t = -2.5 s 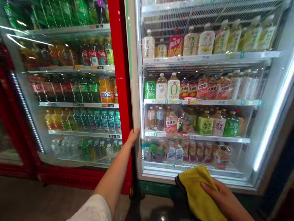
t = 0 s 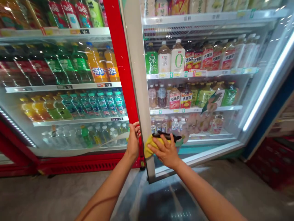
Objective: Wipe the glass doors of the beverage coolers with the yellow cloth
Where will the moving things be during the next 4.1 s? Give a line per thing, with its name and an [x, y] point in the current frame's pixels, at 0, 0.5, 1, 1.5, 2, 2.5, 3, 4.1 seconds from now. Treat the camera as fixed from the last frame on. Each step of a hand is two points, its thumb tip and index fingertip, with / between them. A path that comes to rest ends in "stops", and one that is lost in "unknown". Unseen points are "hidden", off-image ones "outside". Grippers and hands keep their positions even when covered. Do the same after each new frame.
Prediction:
yellow cloth with black backing: [158, 142] [173, 162] hidden hidden hidden hidden hidden outside
gray-framed glass cooler door: [200, 71] [229, 52] outside hidden hidden hidden hidden hidden
right hand: [158, 149]/[149, 145] [171, 170]/[166, 152] unknown

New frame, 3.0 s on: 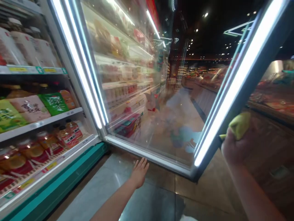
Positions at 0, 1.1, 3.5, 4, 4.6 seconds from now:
yellow cloth with black backing: hidden [163, 151] [186, 156] [184, 150] [170, 151]
left hand: [143, 179]/[149, 164] [135, 154]/[144, 148] [148, 154]/[157, 152] [147, 152]/[155, 150] [143, 153]/[150, 149]

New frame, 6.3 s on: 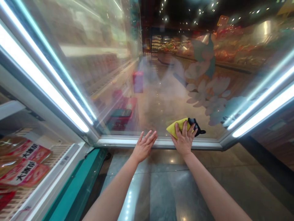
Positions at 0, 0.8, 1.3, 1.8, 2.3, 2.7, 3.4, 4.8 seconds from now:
yellow cloth with black backing: [183, 128] [178, 130] [171, 127] [148, 136] [133, 136] [126, 136] [121, 137] [111, 139]
left hand: [150, 146]/[158, 136] [140, 146]/[147, 136] [133, 150]/[139, 137] [124, 154]/[127, 139] [118, 156]/[120, 141] [115, 157]/[115, 142] [107, 159]/[102, 144] [104, 158]/[99, 144]
right hand: [176, 136]/[176, 125] [173, 138]/[166, 132] [168, 136]/[159, 130] [147, 141]/[138, 139] [133, 143]/[125, 141] [127, 142]/[117, 141] [117, 144]/[108, 141] [109, 145]/[100, 144]

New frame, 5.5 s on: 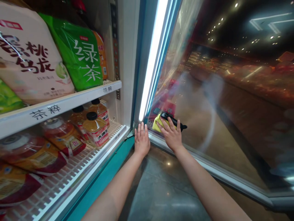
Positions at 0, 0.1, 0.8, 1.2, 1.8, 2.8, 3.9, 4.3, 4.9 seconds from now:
yellow cloth with black backing: [165, 122] [165, 128] [189, 123] [196, 129] [222, 141] [234, 154] [262, 156] [278, 159] [282, 173]
left hand: [147, 138]/[146, 125] [147, 138]/[146, 125] [166, 137]/[165, 122] [173, 137]/[176, 123] [180, 141]/[191, 131] [196, 147]/[211, 141] [226, 154]/[252, 151] [231, 157]/[256, 155] [234, 158]/[262, 156]
right hand: [162, 130]/[155, 123] [162, 133]/[154, 128] [185, 132]/[180, 124] [194, 137]/[188, 129] [213, 148]/[209, 139] [226, 157]/[226, 146] [244, 160]/[259, 151] [263, 164]/[276, 153] [274, 171]/outside

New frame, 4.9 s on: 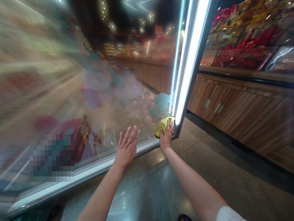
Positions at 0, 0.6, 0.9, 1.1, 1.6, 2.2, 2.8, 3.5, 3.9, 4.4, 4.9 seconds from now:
yellow cloth with black backing: [166, 125] [167, 115] [152, 124] [155, 115] [141, 120] [112, 134] [110, 141] [74, 145] [61, 150] [25, 161] outside
left hand: [134, 144]/[140, 131] [129, 146]/[134, 134] [125, 147]/[130, 134] [120, 148]/[125, 136] [105, 157]/[109, 143] [85, 165]/[83, 153] [74, 172]/[69, 160] [50, 183]/[30, 175] [37, 194]/[7, 187] [19, 205]/outside outside
right hand: [164, 127]/[169, 117] [162, 122]/[168, 110] [152, 130]/[148, 120] [149, 124]/[152, 111] [132, 130]/[135, 117] [110, 142]/[101, 136] [107, 148]/[93, 147] [76, 157]/[57, 155] [63, 163]/[41, 163] [35, 173]/[1, 176] outside

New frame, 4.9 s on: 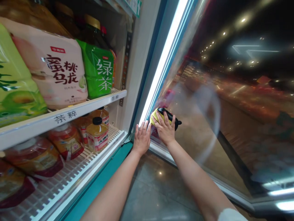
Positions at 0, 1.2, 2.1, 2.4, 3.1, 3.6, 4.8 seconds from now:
yellow cloth with black backing: [162, 118] [165, 97] [147, 115] [143, 126] [165, 106] [177, 105] [207, 128]
left hand: [149, 136]/[151, 124] [145, 132]/[146, 119] [134, 137]/[134, 124] [134, 140]/[133, 127] [144, 129]/[144, 116] [153, 127]/[153, 113] [186, 132]/[194, 119]
right hand: [158, 126]/[154, 119] [157, 105]/[153, 98] [144, 122]/[136, 116] [142, 133]/[134, 130] [159, 116]/[155, 111] [169, 116]/[164, 108] [201, 134]/[201, 124]

